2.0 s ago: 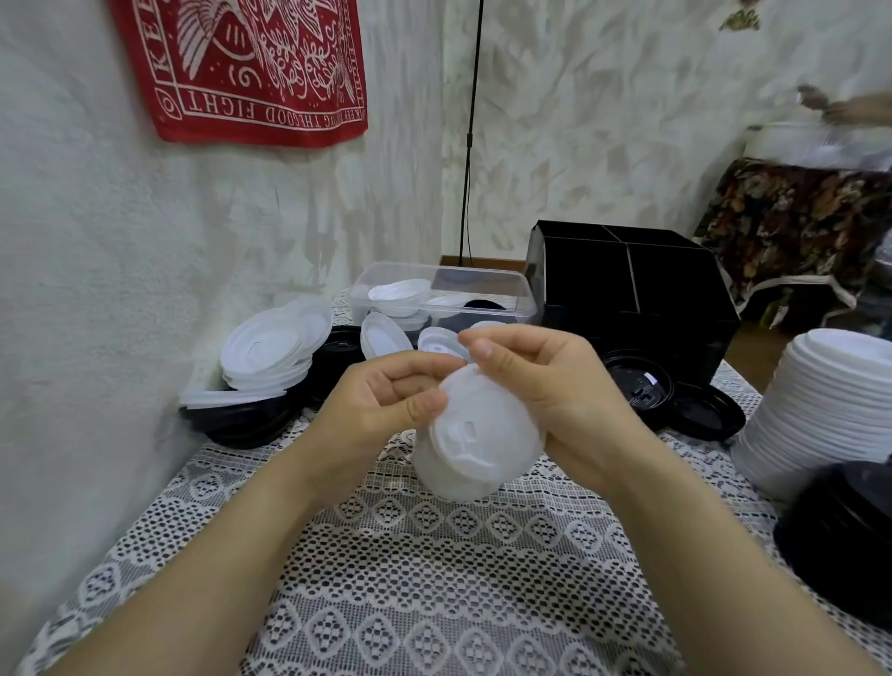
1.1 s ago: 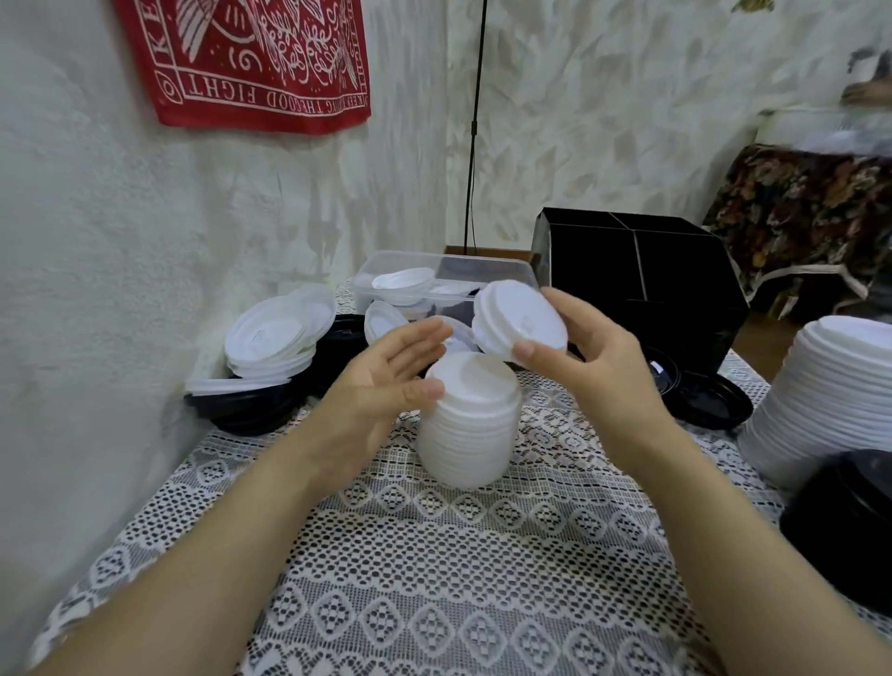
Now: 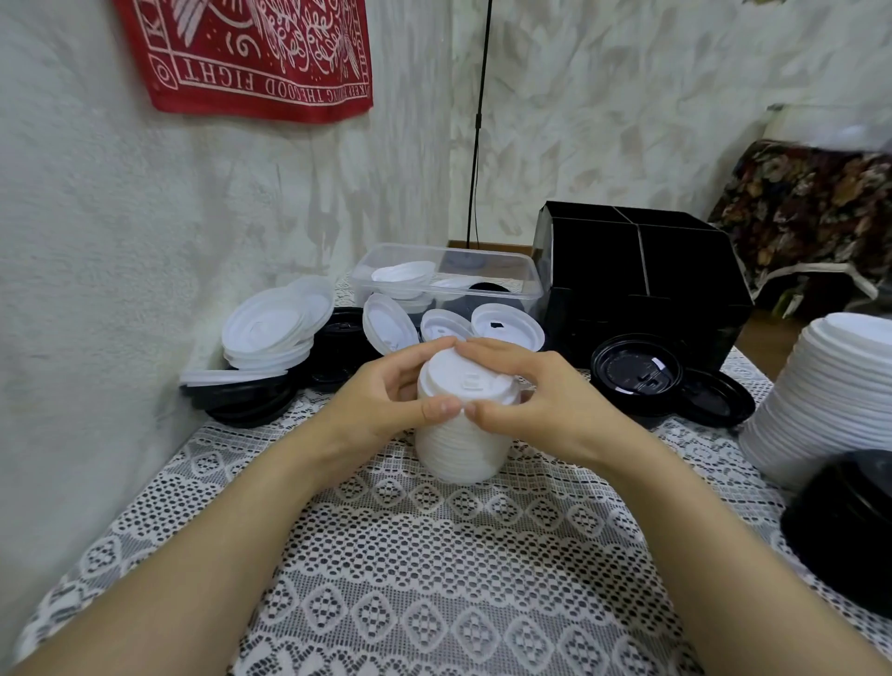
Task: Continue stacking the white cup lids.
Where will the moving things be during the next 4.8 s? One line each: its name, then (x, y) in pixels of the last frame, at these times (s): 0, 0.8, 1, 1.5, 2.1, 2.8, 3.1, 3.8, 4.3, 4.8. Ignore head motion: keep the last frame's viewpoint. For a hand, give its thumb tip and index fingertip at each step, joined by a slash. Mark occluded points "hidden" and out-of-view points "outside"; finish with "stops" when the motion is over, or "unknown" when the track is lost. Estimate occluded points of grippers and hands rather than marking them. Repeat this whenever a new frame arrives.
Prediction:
white cup lid: (507, 326) (507, 326) (484, 328) (511, 337) (451, 332) (469, 356) (467, 368) stops
white cup lid: (389, 323) (389, 323) (389, 323) (389, 323) (389, 323) (389, 323) (389, 323) (389, 323) (397, 332) (371, 299)
left hand: (460, 414)/(461, 350) (461, 414)/(463, 351) (467, 415)/(464, 350) (437, 355)/(449, 321) (422, 356)/(428, 309) (455, 393)/(446, 314) (443, 394)/(457, 338) (452, 402)/(458, 343) (371, 360)/(395, 326) (361, 327)/(370, 327)
right hand: (461, 406)/(450, 341) (503, 373)/(494, 343) (509, 354)/(504, 351) (552, 283)/(515, 292) (443, 415)/(478, 278) (477, 402)/(471, 329) (471, 415)/(460, 348) (468, 414)/(455, 357) (466, 411)/(457, 365) (468, 407)/(457, 364)

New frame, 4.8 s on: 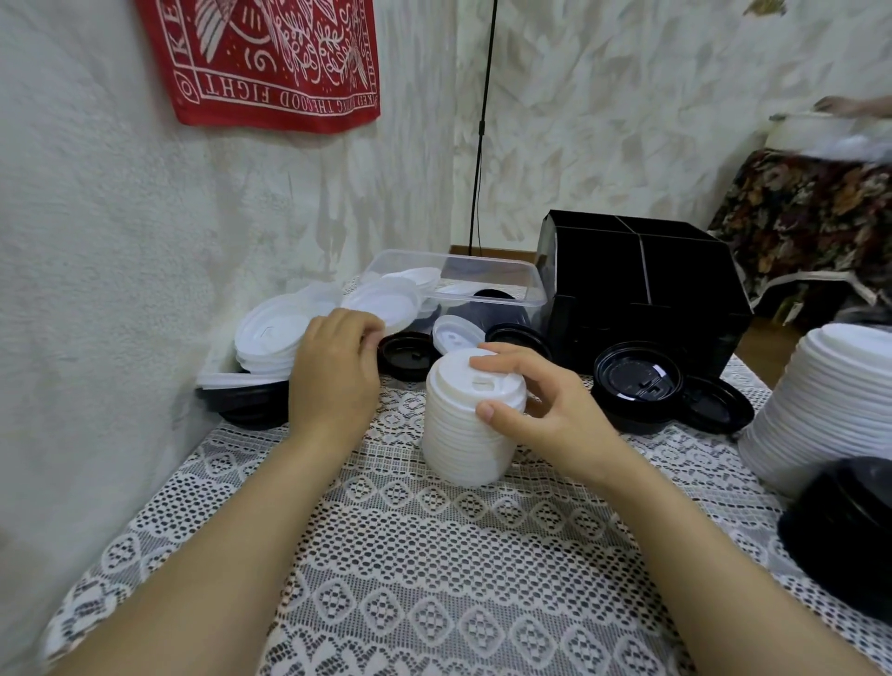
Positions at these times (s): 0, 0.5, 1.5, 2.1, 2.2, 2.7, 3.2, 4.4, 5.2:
white cup lid: (381, 305) (414, 272) (475, 359) (476, 372) stops
white cup lid: (457, 334) (457, 334) (457, 334) (457, 334) (457, 334) (457, 334) (446, 330) (407, 296) (508, 328)
left hand: (370, 333)/(379, 332) (387, 301)/(389, 303) (479, 421)/(453, 327) (473, 412)/(471, 341) (472, 405)/(473, 345) (410, 341)/(427, 324) (421, 378)/(434, 369) (396, 314)/(402, 304) (436, 322)/(443, 295)
right hand: (475, 411)/(465, 370) (467, 399)/(478, 322) (474, 404)/(462, 337) (488, 421)/(462, 362) (480, 415)/(461, 363) (470, 410)/(457, 364) (468, 410)/(457, 365) (471, 408)/(457, 364) (494, 373)/(513, 294)

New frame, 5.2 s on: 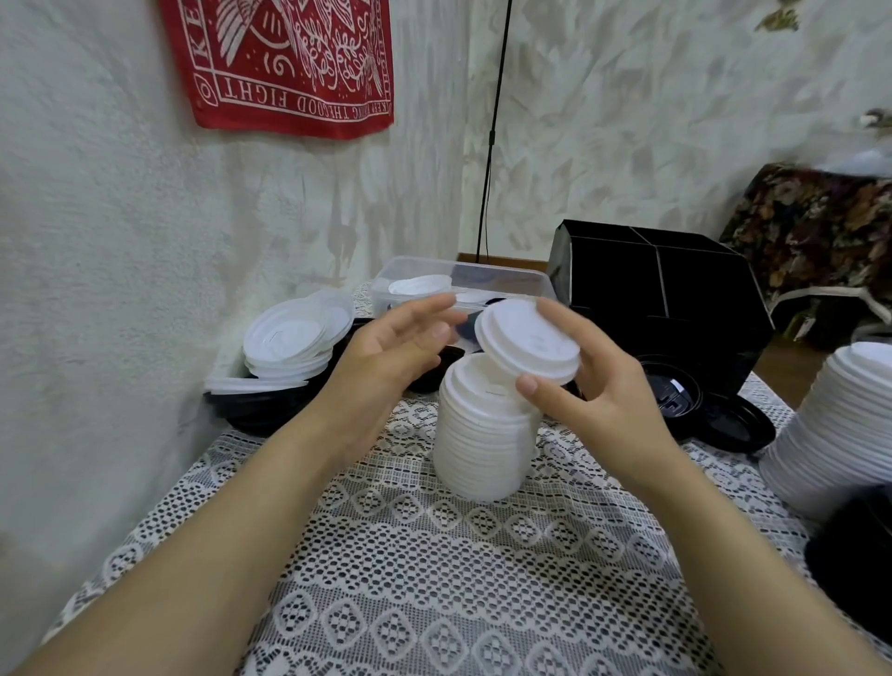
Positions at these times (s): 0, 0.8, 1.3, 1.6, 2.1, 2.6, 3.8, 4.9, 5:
white cup lid: (528, 340) (492, 385) (492, 381) (492, 381) (492, 381) (492, 381) hidden hidden hidden
white cup lid: (283, 332) (283, 332) (284, 320) (285, 314) (401, 286) (455, 298) (516, 345) (492, 380) (491, 381)
white cup lid: hidden hidden hidden hidden (396, 295) (438, 301) (426, 370) hidden hidden
left hand: (452, 331)/(458, 304) (471, 412)/(479, 350) (326, 328)/(314, 306) (309, 338)/(304, 361) (364, 289)/(376, 286) (452, 326)/(437, 317) (402, 375)/(412, 352) (465, 395)/(474, 345) (459, 394)/(464, 332)
right hand: (512, 386)/(531, 304) (470, 430)/(468, 372) (483, 428)/(473, 370) (480, 428)/(470, 370) (481, 426)/(470, 371) (468, 393)/(522, 272) (494, 379)/(506, 317) (461, 418)/(469, 367) (459, 421)/(470, 371)

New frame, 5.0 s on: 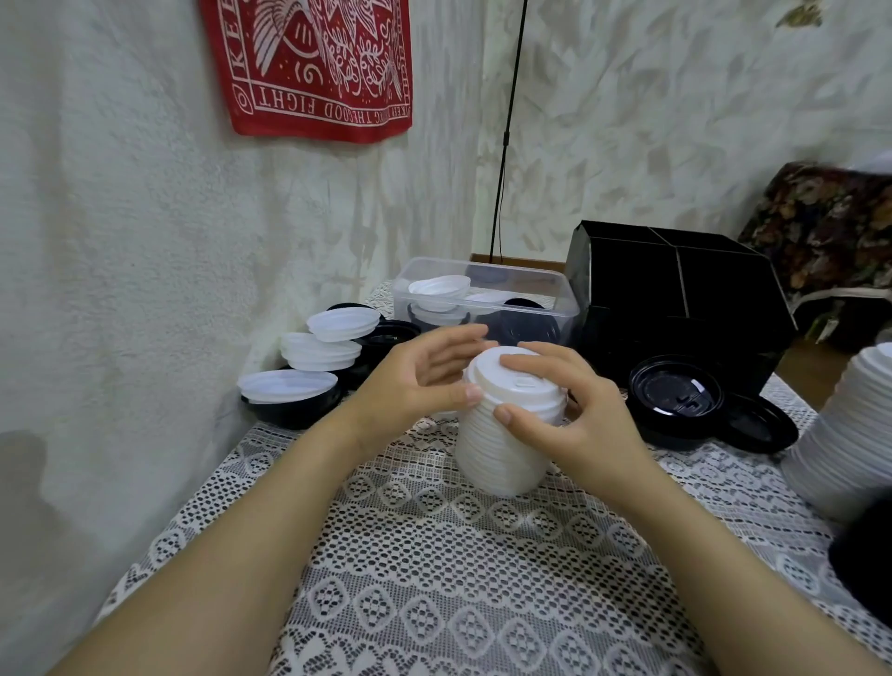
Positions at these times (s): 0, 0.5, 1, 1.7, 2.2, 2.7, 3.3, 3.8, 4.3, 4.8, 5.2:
white cup lid: hidden (443, 375) (455, 308) (521, 349) (518, 369) (513, 375) (515, 374) (515, 374) (515, 374) hidden hidden
white cup lid: (316, 347) (316, 347) (316, 347) (316, 347) (316, 347) (316, 347) (316, 347) (387, 326) (443, 309) (526, 317) (532, 310)
white cup lid: (319, 362) (319, 362) (319, 362) (319, 362) (319, 362) (319, 362) hidden hidden (437, 321) (479, 317) (483, 315)
left hand: (483, 390)/(487, 331) (463, 411)/(432, 324) (455, 353)/(449, 286) (475, 355)/(495, 320) (492, 379)/(497, 345) (488, 384)/(489, 363) (408, 338)/(423, 328) (335, 330)/(346, 333) (408, 300)/(413, 290) (496, 367)/(500, 320) (480, 342)/(481, 334)
right hand: (484, 417)/(494, 369) (494, 416)/(496, 366) (502, 406)/(512, 335) (540, 393)/(542, 320) (531, 415)/(512, 357) (503, 408)/(501, 363) (498, 418)/(503, 367) (502, 415)/(500, 367) (503, 412)/(500, 358) (492, 373)/(542, 274) (501, 363)/(548, 268)

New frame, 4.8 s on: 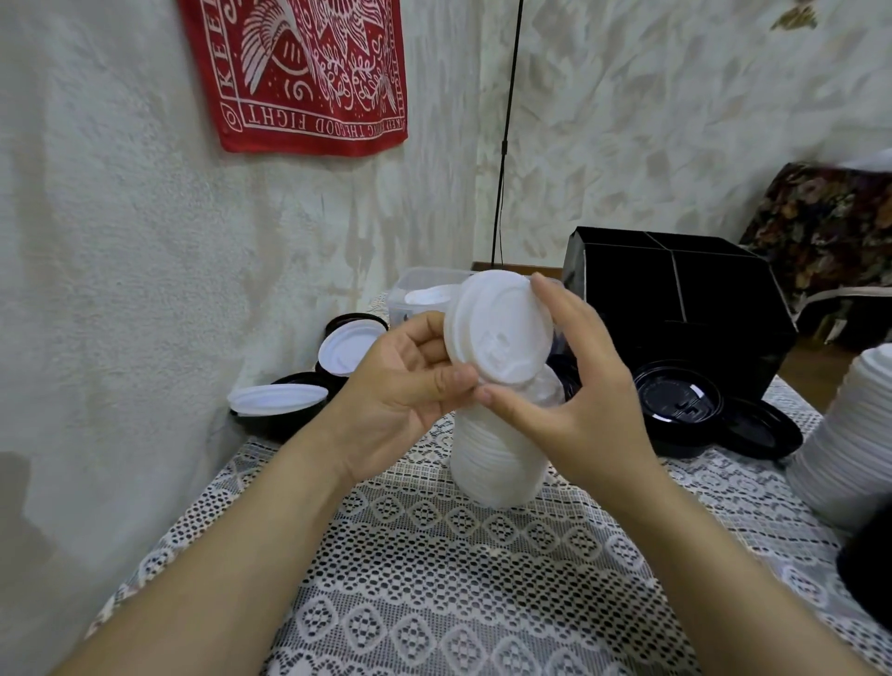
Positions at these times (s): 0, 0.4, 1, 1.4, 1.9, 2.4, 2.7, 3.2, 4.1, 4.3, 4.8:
white cup lid: (503, 328) (510, 320) (518, 355) (507, 372) (509, 379) (511, 376) hidden hidden hidden hidden hidden
white cup lid: (459, 328) (463, 325) (422, 320) (464, 328) (469, 329) (486, 322) (513, 343) (512, 358) (510, 378) stops
left hand: (482, 378)/(488, 330) (464, 353)/(469, 344) (399, 329)/(389, 306) (458, 348)/(471, 330) (459, 363)/(470, 330) (440, 332)/(434, 302) (456, 346)/(471, 318) (477, 363)/(484, 324) (471, 374)/(485, 346) (376, 356)/(371, 355) (334, 393)/(348, 365)
right hand: (480, 384)/(530, 282) (488, 374)/(534, 275) (528, 380)/(516, 335) (519, 396)/(499, 357) (526, 406)/(502, 371) (527, 401)/(518, 325) (512, 402)/(533, 296) (518, 392)/(514, 336) (510, 408)/(499, 362) stops

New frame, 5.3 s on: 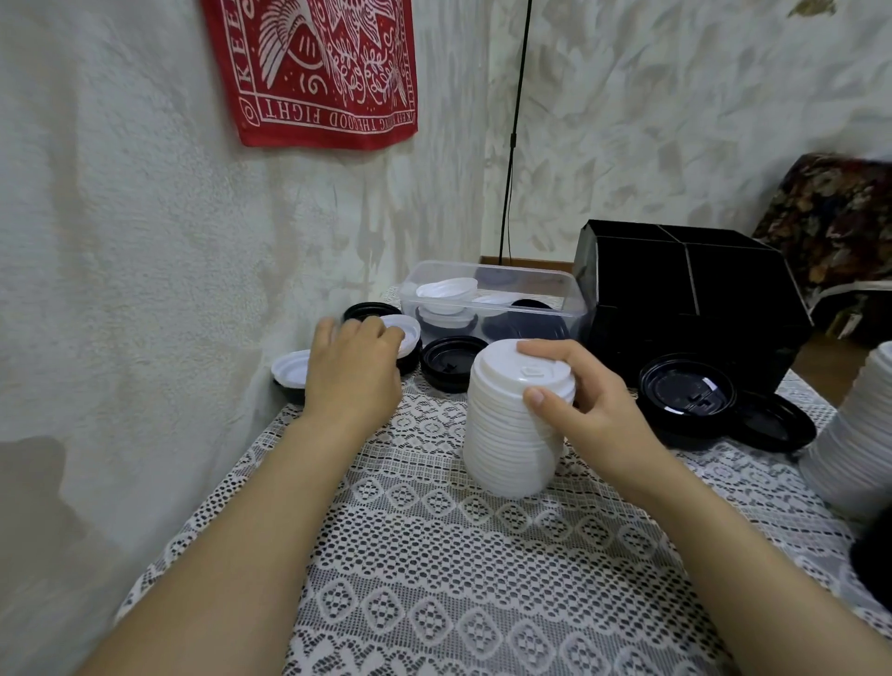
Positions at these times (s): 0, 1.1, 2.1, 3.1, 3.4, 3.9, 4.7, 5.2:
white cup lid: (397, 334) (475, 288) (523, 357) (524, 365) stops
white cup lid: (291, 369) (291, 369) (291, 369) (332, 375) (337, 376) (397, 370) (418, 392) (410, 368)
black cup lid: (290, 393) (290, 393) (290, 393) (336, 398) (346, 400) (414, 400) (420, 431) (419, 413)
left hand: (384, 352)/(393, 325) (444, 308)/(447, 289) (497, 368)/(507, 322) (321, 358)/(339, 330) (301, 347)/(333, 325) (371, 331)/(385, 326) (397, 358)/(404, 358) (385, 325)/(402, 313)
right hand: (523, 394)/(514, 353) (521, 393)/(523, 324) (523, 399)/(525, 321) (528, 389)/(522, 346) stops

